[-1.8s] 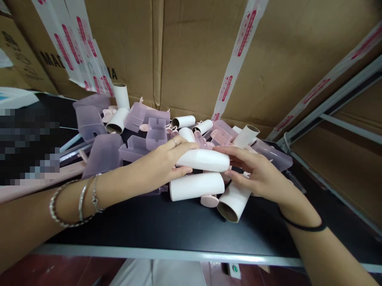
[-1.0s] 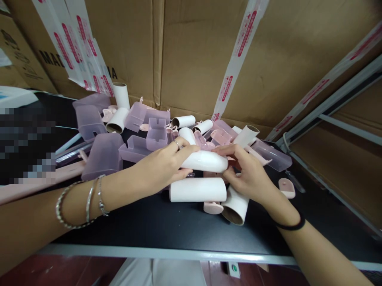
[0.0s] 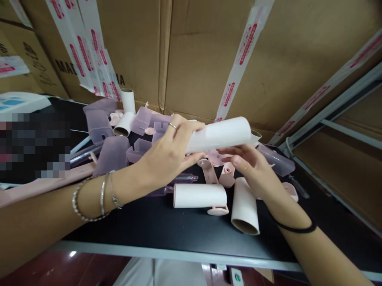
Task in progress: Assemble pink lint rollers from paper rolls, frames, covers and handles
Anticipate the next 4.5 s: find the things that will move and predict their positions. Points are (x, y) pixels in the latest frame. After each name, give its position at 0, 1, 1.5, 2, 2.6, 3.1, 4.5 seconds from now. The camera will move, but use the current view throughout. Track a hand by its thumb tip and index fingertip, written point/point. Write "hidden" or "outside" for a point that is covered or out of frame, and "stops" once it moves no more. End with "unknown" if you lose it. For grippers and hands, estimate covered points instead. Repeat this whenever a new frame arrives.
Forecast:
slim white paper roll: (218, 135) (217, 169) (216, 170) (215, 169) (213, 170) (210, 170) (206, 174)
left hand: (201, 152)/(205, 132) (197, 169)/(211, 158) (195, 168)/(211, 157) (196, 168)/(211, 157) (195, 170)/(208, 158) (193, 173)/(206, 159) (199, 185)/(205, 180)
right hand: (227, 157)/(223, 144) (222, 169)/(217, 157) (220, 169)/(216, 158) (222, 170)/(217, 158) (222, 171)/(218, 160) (221, 167)/(216, 159) (223, 166)/(211, 160)

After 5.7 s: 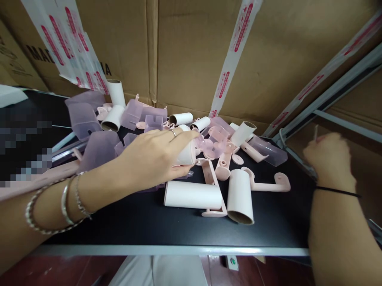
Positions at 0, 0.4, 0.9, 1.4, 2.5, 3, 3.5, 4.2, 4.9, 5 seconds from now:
slim white paper roll: (186, 154) (182, 155) (185, 158) (185, 158) (152, 114) (130, 119) (123, 130) stops
white lint paper roll: (193, 195) (193, 195) (193, 195) (193, 195) (193, 195) (193, 195) (193, 195) (195, 137) (202, 156) (202, 154)
round pink end cap: (238, 159) (238, 159) (238, 159) (238, 159) (238, 159) (238, 159) (238, 159) (238, 159) (236, 149) (229, 150)
left hand: (187, 159)/(194, 137) (181, 162)/(184, 141) (180, 164)/(189, 148) (182, 160)/(187, 147) (161, 115)/(154, 90) (135, 115)/(139, 110) (186, 179)/(190, 162) (192, 155)/(190, 130) (197, 168)/(199, 143) (197, 168)/(200, 142)
right hand: (299, 132)/(305, 138) (216, 166)/(213, 164) (214, 169)/(210, 165) (215, 163)/(217, 163) (288, 127)/(286, 127) (285, 148)/(293, 159) (283, 127)/(279, 141) (249, 143)/(250, 151) (233, 157)/(231, 138) (227, 163)/(223, 140)

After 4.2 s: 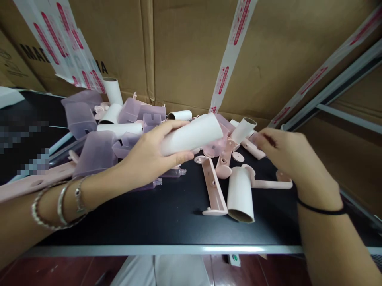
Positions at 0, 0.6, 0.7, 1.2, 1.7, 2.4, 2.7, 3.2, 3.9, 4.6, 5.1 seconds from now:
white lint paper roll: (192, 135) (200, 154) (200, 152) (198, 147) (173, 115) (199, 180) (197, 177) (197, 178) (179, 150) (184, 131) (181, 121)
pink roller frame: (213, 186) (213, 186) (213, 186) (213, 186) (213, 186) (218, 188) (206, 198) (205, 197) (199, 149) (200, 132) (199, 121)
round pink end cap: (239, 156) (235, 146) (228, 147) (227, 139) (180, 79) (211, 164) (209, 161) (210, 161) hidden hidden hidden
left hand: (190, 154)/(188, 127) (195, 167)/(197, 141) (196, 166)/(198, 140) (199, 163)/(195, 134) (169, 113)/(177, 119) (201, 205)/(211, 154) (201, 201)/(208, 150) (200, 199)/(208, 147) (194, 151)/(174, 112) (197, 137)/(180, 96) (199, 122)/(187, 113)
right hand: (249, 140)/(250, 148) (233, 154)/(230, 135) (226, 161)/(222, 137) (213, 173)/(224, 121) (203, 170)/(213, 170) (222, 157)/(215, 131) (213, 177)/(207, 138) (204, 190)/(206, 140) (200, 173)/(188, 157) (190, 162)/(187, 143) (191, 153)/(189, 144)

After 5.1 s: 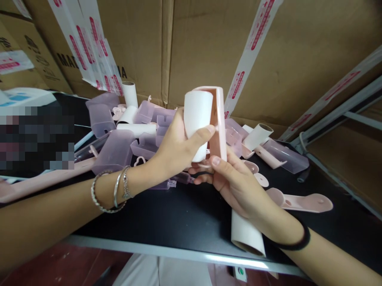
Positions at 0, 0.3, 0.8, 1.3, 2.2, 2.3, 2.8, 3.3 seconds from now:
white lint paper roll: (198, 125) (196, 132) (192, 134) (188, 145) (204, 176) (204, 176) (200, 171) (193, 167)
wide white paper roll: (247, 234) (247, 234) (247, 234) (247, 234) (265, 228) (263, 232) (260, 237) (251, 224)
pink roller frame: (218, 127) (216, 133) (208, 134) (207, 146) (220, 182) (218, 181) (214, 174) (208, 166)
translucent handle with heart loop: hidden hidden hidden hidden hidden hidden (204, 111) (276, 150)
left hand: (216, 126)/(202, 117) (215, 122)/(205, 130) (205, 121)/(200, 128) (206, 134)/(200, 133) (230, 174)/(218, 162) (228, 170)/(218, 161) (222, 163)/(217, 158) (211, 158)/(209, 151)
right hand: (206, 158)/(202, 147) (202, 161)/(202, 156) (206, 161)/(198, 154) (253, 143)/(235, 149) (205, 143)/(208, 136) (205, 142)/(209, 137) (207, 123)/(209, 124) (259, 148)/(246, 149)

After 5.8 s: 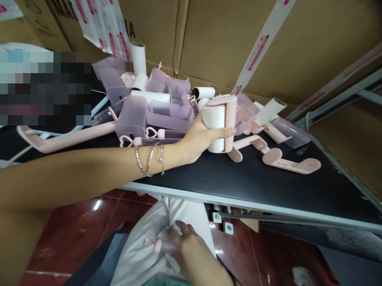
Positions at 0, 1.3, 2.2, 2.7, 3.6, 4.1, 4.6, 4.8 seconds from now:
white lint paper roll: (214, 129) (213, 131) (215, 132) (213, 134) (213, 132) (241, 112) (259, 99) (273, 91)
pink roller frame: (230, 125) (225, 133) (224, 132) (223, 134) (222, 134) (256, 112) (277, 100) (302, 87)
translucent handle with heart loop: (168, 247) hidden (278, 113) (277, 113) (271, 119) (302, 105) (307, 101) (335, 94)
translucent purple roller cover: (169, 119) (169, 119) (169, 119) (169, 119) (169, 119) (169, 119) (181, 105) (224, 93)
left hand: (240, 130)/(229, 114) (237, 124)/(228, 123) (236, 127)/(236, 112) (234, 126)/(229, 112) (235, 125)/(233, 112) (225, 120)/(222, 89) (173, 91)/(178, 56) (222, 109)/(251, 21)

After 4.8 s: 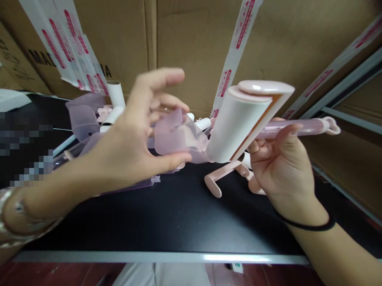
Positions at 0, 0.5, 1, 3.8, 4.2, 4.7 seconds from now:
white lint paper roll: (235, 126) (212, 156) (207, 160) hidden hidden hidden
pink roller frame: (263, 120) (218, 138) (213, 145) (275, 129) stops
translucent handle with heart loop: (294, 128) (288, 128) (286, 131) (292, 111) stops
translucent purple roller cover: (180, 137) (188, 152) (189, 152) (274, 136) stops
left hand: (180, 155)/(186, 76) (193, 170)/(195, 118) (192, 171)/(202, 124) (192, 192)/(218, 180) (195, 188)/(206, 190) (169, 144)/(171, 145)
right hand: (292, 122)/(276, 124) (261, 136)/(267, 126) (253, 140)/(261, 130) unknown

